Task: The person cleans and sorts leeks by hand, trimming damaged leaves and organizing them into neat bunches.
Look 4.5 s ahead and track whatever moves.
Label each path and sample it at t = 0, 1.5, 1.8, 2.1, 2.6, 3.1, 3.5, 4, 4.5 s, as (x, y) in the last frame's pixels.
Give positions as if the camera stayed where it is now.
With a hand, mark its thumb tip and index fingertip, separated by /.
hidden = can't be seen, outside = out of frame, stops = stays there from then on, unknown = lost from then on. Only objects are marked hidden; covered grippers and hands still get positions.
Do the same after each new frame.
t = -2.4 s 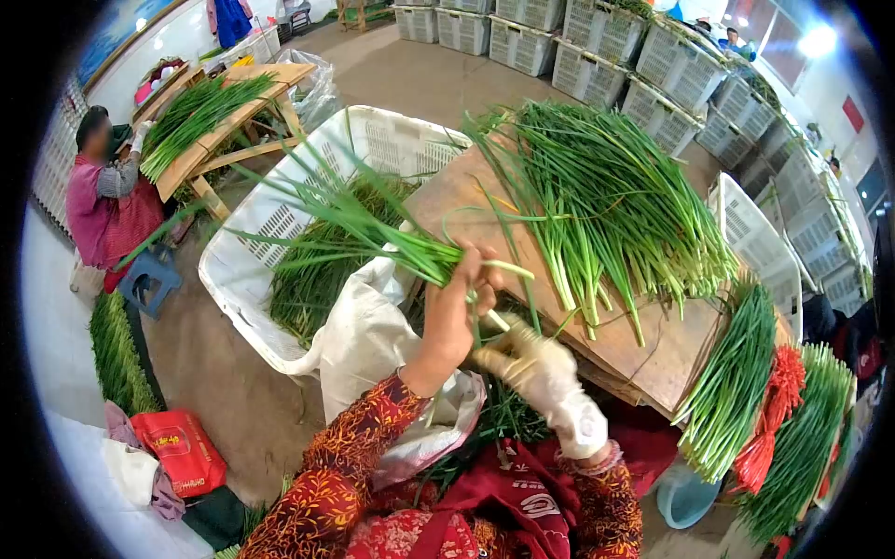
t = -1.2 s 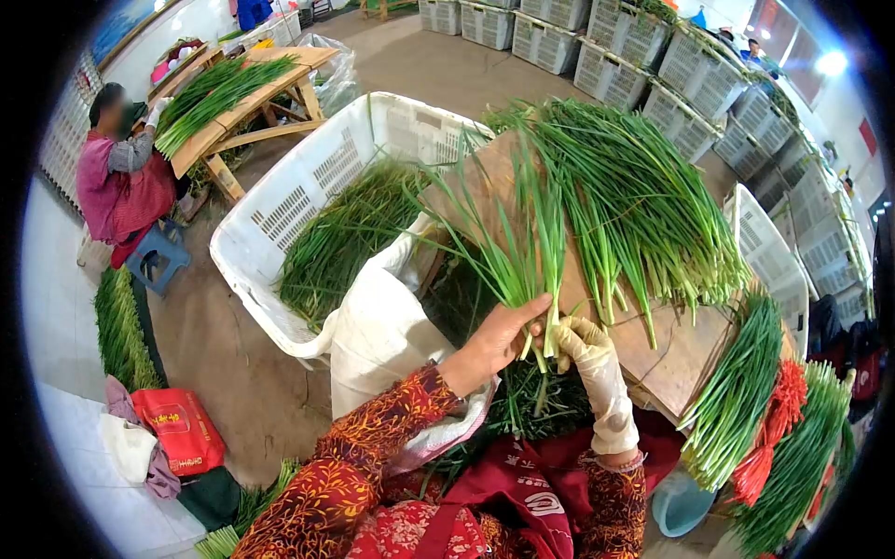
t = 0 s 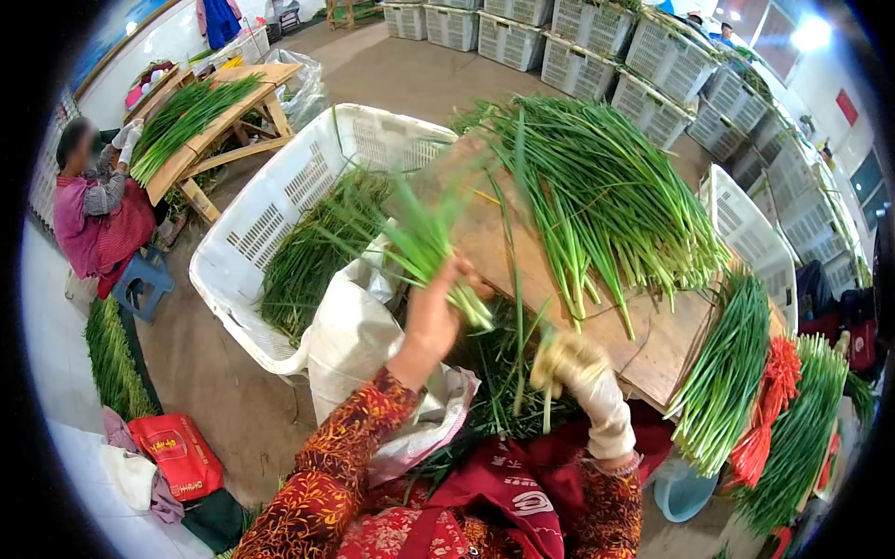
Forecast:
large bunch of green leeks: (431, 254) (476, 273) (464, 267) (447, 273) (462, 293) (459, 289) (355, 222) (482, 272) (486, 272)
left hand: (448, 260)/(460, 258) (521, 305)/(525, 306) (508, 300)/(509, 296) (499, 301)/(494, 289) (510, 325)/(510, 319) (500, 319)/(513, 322) (402, 221)/(407, 217) (529, 302)/(525, 297) (530, 311)/(529, 311)
right hand: (544, 357)/(533, 362) (550, 303)/(545, 301) (524, 408)/(522, 403) (516, 418)/(523, 407) (522, 298)/(534, 299) (533, 338)/(529, 331) (532, 410)/(539, 399) (555, 349)/(568, 349) (541, 326)/(545, 322)

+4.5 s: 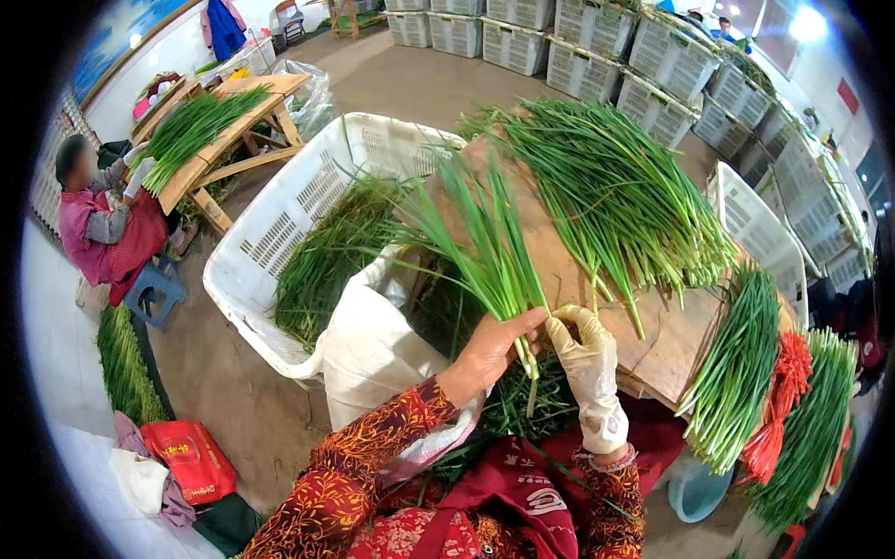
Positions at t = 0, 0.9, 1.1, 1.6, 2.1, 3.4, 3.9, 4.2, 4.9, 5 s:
large bunch of green leeks: (496, 273) (438, 234) (473, 249) (502, 267) (445, 229) (510, 280) (431, 221) (470, 233) (532, 278) (530, 270)
left hand: (540, 310)/(539, 310) (499, 255)/(502, 254) (527, 290)/(525, 290) (559, 326)/(554, 330) (485, 247)/(488, 243) (542, 327)/(552, 327) (472, 234)/(476, 231) (519, 267)/(525, 262) (571, 329)/(571, 331) (571, 327)/(571, 327)
right hand: (552, 325)/(556, 321) (592, 308)/(606, 311) (584, 324)/(588, 325) (564, 312)/(562, 314) (523, 462)/(522, 452) (552, 306)/(553, 306) (528, 426)/(529, 422) (635, 322)/(646, 319) (581, 333)/(578, 334) (578, 334)/(579, 332)

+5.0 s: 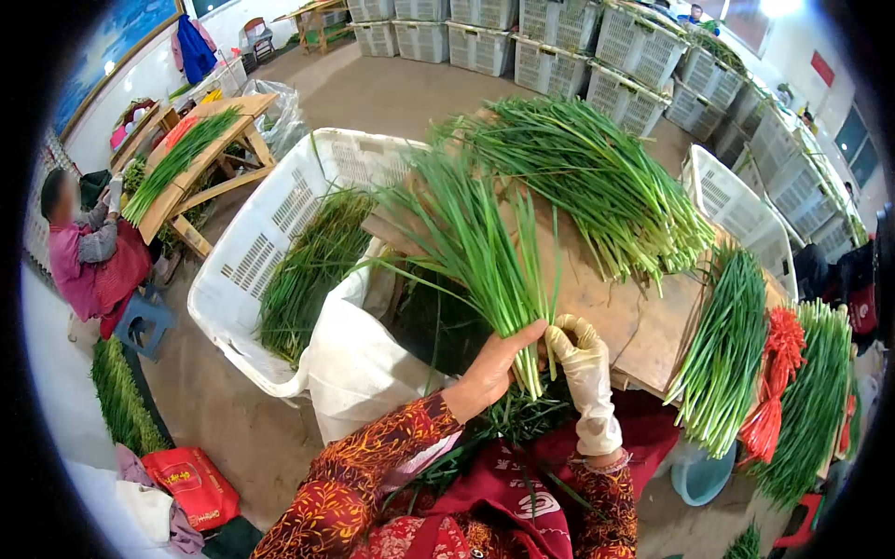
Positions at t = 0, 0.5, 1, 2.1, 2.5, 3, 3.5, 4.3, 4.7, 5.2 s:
large bunch of green leeks: (496, 273) (352, 206) (442, 242) (461, 259) (436, 261) (425, 259) (402, 265) (439, 285) (450, 283) (417, 253)
left hand: (543, 325)/(544, 326) (408, 208)/(421, 207) (507, 282)/(507, 280) (521, 307)/(527, 303) (492, 291)/(498, 290) (477, 300)/(489, 294) (466, 306)/(470, 289) (510, 323)/(513, 321) (515, 328)/(526, 323) (485, 277)/(496, 279)
right hand: (551, 332)/(552, 329) (533, 412)/(535, 396) (637, 243)/(646, 236) (515, 337)/(521, 331) (481, 472)/(483, 463) (529, 361)/(527, 365) (512, 367)/(519, 355) (524, 350)/(533, 347) (541, 355)/(537, 359) (532, 458)/(530, 448)

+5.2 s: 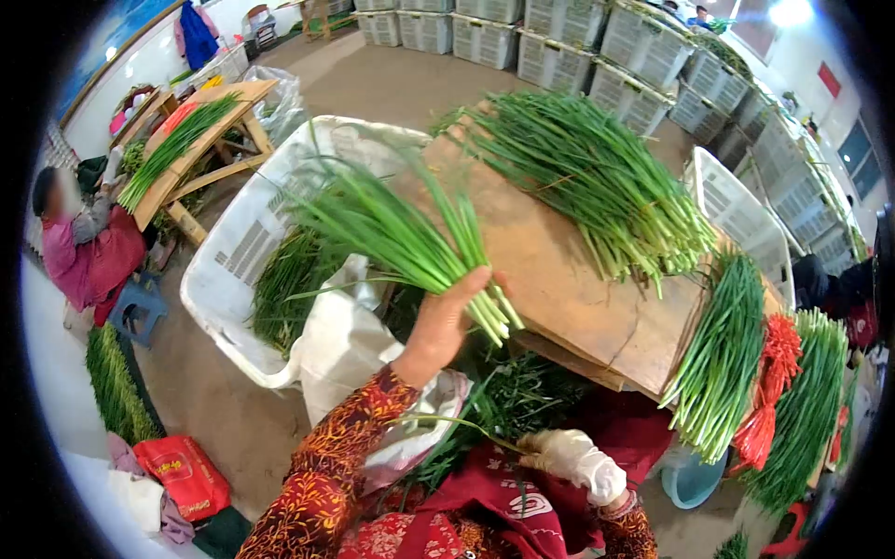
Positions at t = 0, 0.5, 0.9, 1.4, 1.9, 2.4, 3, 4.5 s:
large bunch of green leeks: (413, 245) (450, 253) (458, 255) (435, 263) (460, 273) (446, 266) (424, 247) (453, 251)
left hand: (482, 272)/(493, 274) (523, 301)/(528, 296) (505, 295)/(512, 286) (501, 303)/(505, 295) (524, 318)/(522, 306) (511, 313)/(514, 302) (496, 280)/(500, 268) (501, 303)/(507, 289)
right hand: (524, 457)/(522, 447) (597, 284)/(599, 274) (568, 325)/(567, 308) (609, 282)/(615, 282) (531, 347)/(542, 337) (552, 316)/(547, 312) (641, 279)/(642, 272) (525, 387)/(523, 377)

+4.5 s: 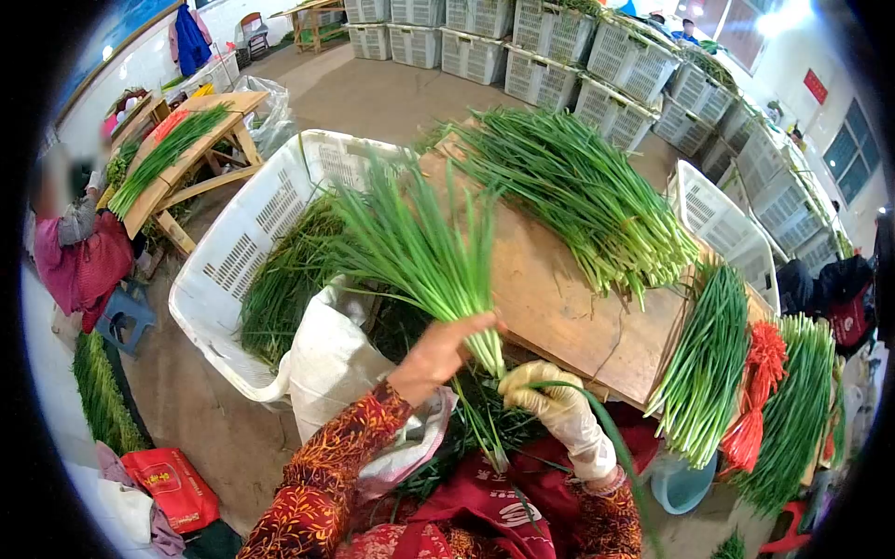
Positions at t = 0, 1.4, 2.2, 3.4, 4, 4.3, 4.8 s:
large bunch of green leeks: (441, 268) (446, 281) (337, 235) (494, 315) (638, 358) (745, 367) (734, 367)
left hand: (487, 318)/(493, 304) (510, 334)/(517, 324) (434, 262)/(437, 244) (563, 366)/(567, 343) (659, 439)/(666, 416) (730, 449)/(743, 397) (726, 320)/(706, 284)
right hand: (511, 399)/(510, 389) (545, 316)/(547, 314) (602, 310)/(611, 297) (612, 360)/(591, 330) (610, 451)/(651, 403) (669, 465)/(695, 442) (685, 423)/(692, 436)

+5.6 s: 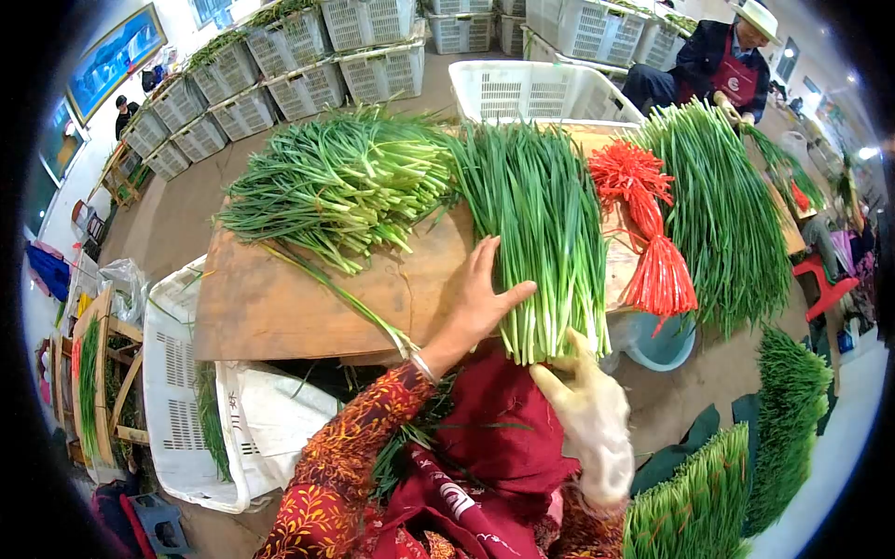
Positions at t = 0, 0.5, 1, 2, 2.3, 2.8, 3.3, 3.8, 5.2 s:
thin yellowish leek stalk: (350, 299) (350, 299) (350, 299) (275, 435) (241, 440) hidden hidden hidden hidden
small bunch of green leeks: hidden hidden hidden hidden (323, 163) (246, 332) (248, 331) (240, 342) (244, 351)
left hand: (529, 286)/(490, 236) (511, 271)/(471, 236) (556, 263)/(525, 233) (301, 507)/(311, 492) (311, 433)/(329, 421) (270, 334)/(283, 312) (258, 337)/(268, 315) (248, 343)/(263, 328) (257, 362)/(270, 342)
right hand: (539, 372)/(575, 337) (585, 264)/(587, 249) (591, 259)/(592, 237) (318, 438)/(315, 425) (359, 210)/(371, 201) (291, 328)/(293, 330) (288, 354)/(294, 350) (290, 346)/(289, 346) (277, 383)/(283, 398)

